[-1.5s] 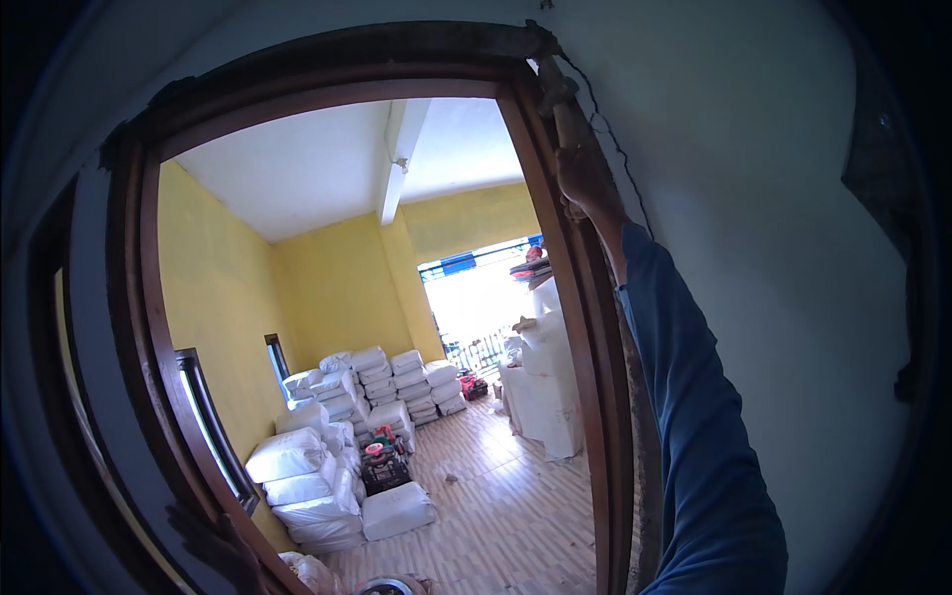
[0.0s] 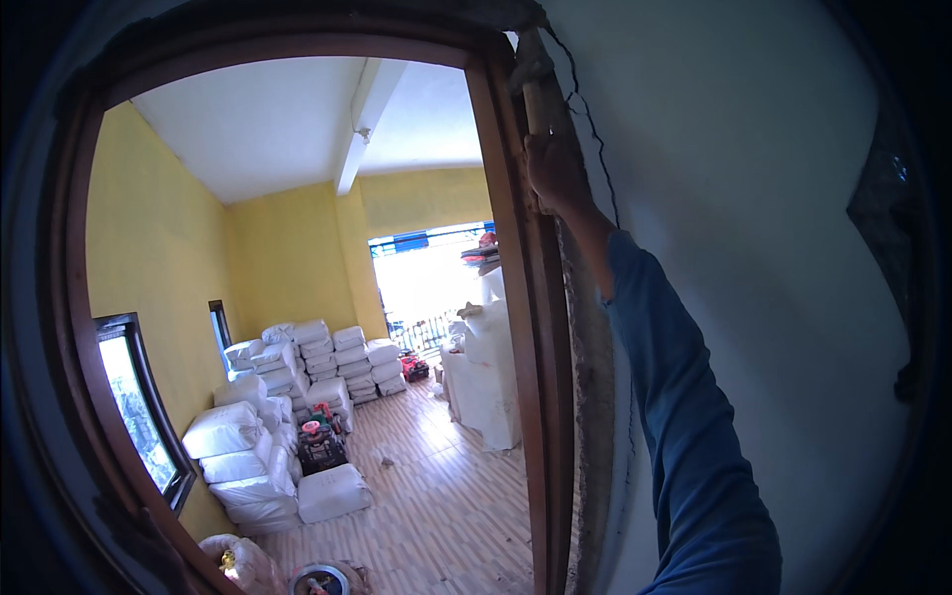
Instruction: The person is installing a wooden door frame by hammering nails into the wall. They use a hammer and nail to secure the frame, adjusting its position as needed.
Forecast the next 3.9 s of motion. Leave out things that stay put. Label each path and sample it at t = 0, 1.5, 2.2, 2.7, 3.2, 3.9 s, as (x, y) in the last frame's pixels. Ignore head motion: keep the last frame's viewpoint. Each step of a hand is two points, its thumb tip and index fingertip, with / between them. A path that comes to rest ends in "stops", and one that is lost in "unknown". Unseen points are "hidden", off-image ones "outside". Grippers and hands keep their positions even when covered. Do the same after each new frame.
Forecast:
short sledge hammer with wooden handle: (535, 98) (515, 377) (528, 401) (526, 402) (519, 396) (526, 376)
brown wooden door frame: (541, 320) (550, 273) (557, 268) (553, 267) (543, 269) (544, 317)
left hand: (130, 512)/(101, 500) (545, 386)/(527, 379) (557, 412)/(542, 401) (552, 412)/(537, 404) (550, 408)/(533, 401) (550, 402)/(544, 387)
right hand: (528, 135)/(540, 151) (550, 87)/(550, 47) (551, 83)/(548, 46) (554, 83)/(550, 46) (561, 98)/(558, 64) (584, 326)/(582, 300)

